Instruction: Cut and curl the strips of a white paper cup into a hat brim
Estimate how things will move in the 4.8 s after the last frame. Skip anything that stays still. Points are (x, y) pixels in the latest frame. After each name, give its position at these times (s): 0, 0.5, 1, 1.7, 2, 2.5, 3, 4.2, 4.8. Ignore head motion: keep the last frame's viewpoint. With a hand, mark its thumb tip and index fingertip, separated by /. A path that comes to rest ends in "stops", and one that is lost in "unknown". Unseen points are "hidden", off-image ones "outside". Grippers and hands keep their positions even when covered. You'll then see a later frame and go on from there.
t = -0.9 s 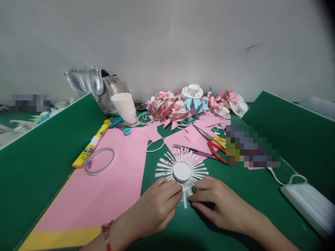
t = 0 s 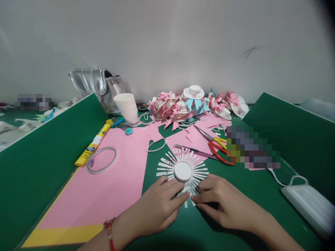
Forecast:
left hand: (179, 205)/(191, 199) (181, 206)/(192, 198) (179, 203)/(190, 196) (177, 201)/(187, 198) (176, 200)/(187, 195) (176, 198)/(188, 194) (176, 198)/(187, 195) stops
right hand: (200, 202)/(194, 208) (202, 203)/(196, 210) (200, 201)/(192, 205) (190, 203)/(192, 209) (187, 211)/(185, 213) (188, 204)/(188, 208) (191, 190)/(190, 194) (196, 187)/(196, 192) (198, 187)/(193, 189)

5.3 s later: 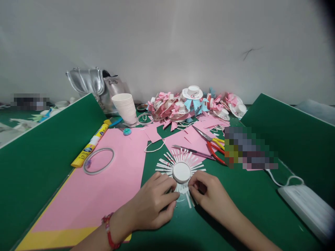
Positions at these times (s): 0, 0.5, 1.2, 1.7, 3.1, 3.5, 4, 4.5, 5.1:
white paper cup cut into radial strips: (181, 173) (181, 173) (181, 173) (181, 173) (184, 169) (195, 162) (191, 167) (180, 151) (186, 159)
left hand: (174, 200)/(181, 201) (174, 200)/(183, 199) (175, 201)/(185, 198) (175, 201)/(184, 197) (185, 223)/(185, 235) (181, 198)/(178, 180) (187, 183)/(188, 176) (184, 168)/(181, 162) (185, 173)/(186, 166)
right hand: (196, 188)/(192, 192) (194, 187)/(190, 191) (194, 189)/(192, 193) (195, 189)/(191, 193) (188, 179)/(191, 155) (196, 172)/(211, 147) (192, 177)/(204, 154) (192, 168)/(200, 150) (195, 169)/(206, 154)

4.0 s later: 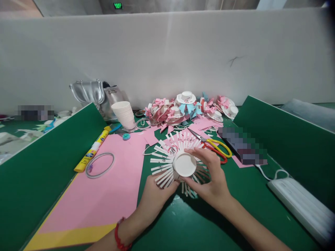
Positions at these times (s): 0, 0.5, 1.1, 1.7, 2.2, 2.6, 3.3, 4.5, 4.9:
white paper cup cut into radial strips: (184, 165) (175, 152) (181, 158) (177, 155) (176, 155) (175, 154) (171, 156) (173, 156) (179, 157)
left hand: (181, 180)/(182, 174) (179, 167)/(177, 162) (180, 172)/(181, 165) (181, 169)/(182, 164) (176, 169)/(178, 165) (179, 170)/(179, 170) (179, 168)/(177, 170) (179, 169)/(176, 175) (177, 172)/(180, 167)
right hand: (186, 174)/(193, 152) (186, 166)/(194, 150) (188, 167)/(198, 153) (183, 169)/(193, 155) (187, 169)/(198, 158) (184, 173)/(181, 171) (182, 183)/(178, 175) (186, 177)/(182, 179) (189, 171)/(188, 173)

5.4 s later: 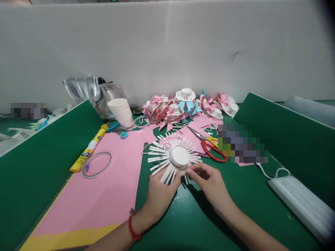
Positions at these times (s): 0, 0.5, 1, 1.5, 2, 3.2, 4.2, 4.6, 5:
white paper cup cut into radial strips: (179, 157) (180, 157) (181, 156) (180, 155) (177, 153) (173, 153) (181, 157) stops
left hand: (180, 172)/(181, 169) (182, 173)/(182, 175) (184, 172)/(184, 171) (183, 171)/(181, 165) (179, 169)/(177, 166) (178, 167)/(177, 166) (180, 173)/(180, 170) (183, 173)/(179, 165) (183, 172)/(184, 165)
right hand: (187, 170)/(188, 173) (187, 170)/(190, 173) (187, 170)/(190, 173) (187, 171)/(190, 171) (188, 173)/(185, 173) (187, 181)/(183, 179) (188, 170)/(190, 174) (189, 170)/(191, 172) (189, 171)/(194, 171)

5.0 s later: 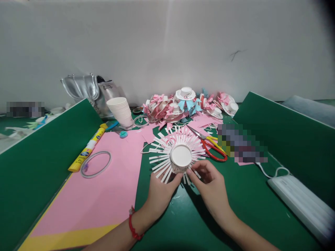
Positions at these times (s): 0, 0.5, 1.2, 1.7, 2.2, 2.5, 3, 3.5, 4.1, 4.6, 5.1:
left hand: (183, 172)/(183, 165) (182, 171)/(182, 167) (182, 172)/(181, 166) (180, 168)/(180, 172) (180, 168)/(178, 163) (179, 167)/(177, 164) (179, 167)/(179, 166) (179, 170)/(183, 161) (183, 173)/(184, 168) (183, 172)/(183, 177) (182, 172)/(181, 180)
right hand: (189, 170)/(193, 170) (189, 170)/(193, 169) (186, 172)/(193, 164) (186, 175)/(182, 177) (183, 177)/(182, 180) (183, 181)/(181, 181) (184, 181)/(182, 183) (187, 171)/(189, 175) (189, 170)/(191, 172) (187, 171)/(191, 175) (187, 172)/(190, 175)

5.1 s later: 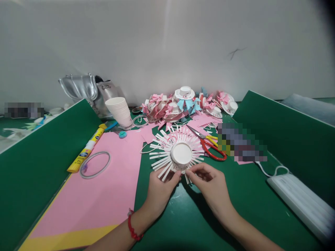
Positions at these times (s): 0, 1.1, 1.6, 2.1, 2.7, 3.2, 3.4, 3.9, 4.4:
white paper cup cut into radial strips: (181, 155) (182, 156) (179, 155) (180, 155) (179, 155) (176, 152) (173, 151) (176, 152) (177, 152)
left hand: (181, 172)/(181, 179) (183, 174)/(183, 168) (182, 172)/(182, 167) (182, 172)/(180, 165) (182, 172)/(180, 165) (180, 169)/(179, 163) (179, 168)/(178, 161) (180, 168)/(179, 161) (179, 168)/(179, 166)
right hand: (187, 171)/(189, 174) (187, 172)/(193, 171) (228, 138)/(237, 133) unknown

